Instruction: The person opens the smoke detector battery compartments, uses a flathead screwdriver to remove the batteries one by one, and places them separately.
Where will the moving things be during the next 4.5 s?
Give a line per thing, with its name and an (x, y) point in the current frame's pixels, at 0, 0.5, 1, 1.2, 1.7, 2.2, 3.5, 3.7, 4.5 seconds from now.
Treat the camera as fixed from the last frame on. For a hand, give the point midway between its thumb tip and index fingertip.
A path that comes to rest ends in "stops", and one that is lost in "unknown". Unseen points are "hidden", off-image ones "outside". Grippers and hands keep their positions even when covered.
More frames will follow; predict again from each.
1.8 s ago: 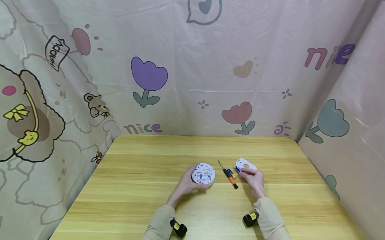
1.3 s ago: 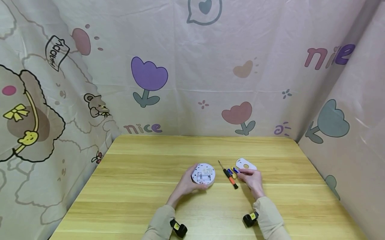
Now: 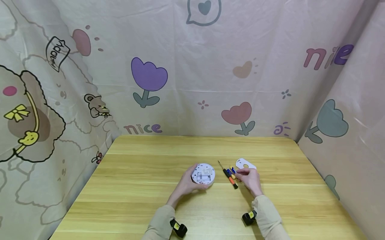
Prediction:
right hand: (233, 175) (233, 175) (233, 175) (233, 175) (213, 174) (207, 177) (206, 180) (207, 180) (242, 164)

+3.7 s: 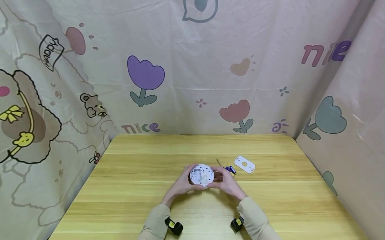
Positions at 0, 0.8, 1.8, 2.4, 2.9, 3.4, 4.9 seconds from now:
white oval mounting plate: (245, 164) (244, 164) (244, 164) (245, 164) (245, 164) (245, 165) (240, 158)
right hand: (205, 179) (240, 162) (246, 165) (244, 168) (245, 169) (245, 169) (241, 162)

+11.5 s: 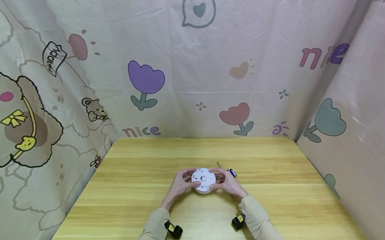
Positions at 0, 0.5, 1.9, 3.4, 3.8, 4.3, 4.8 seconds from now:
right hand: (206, 182) (206, 181) (208, 181) (211, 174) (211, 176) (210, 180) (209, 180)

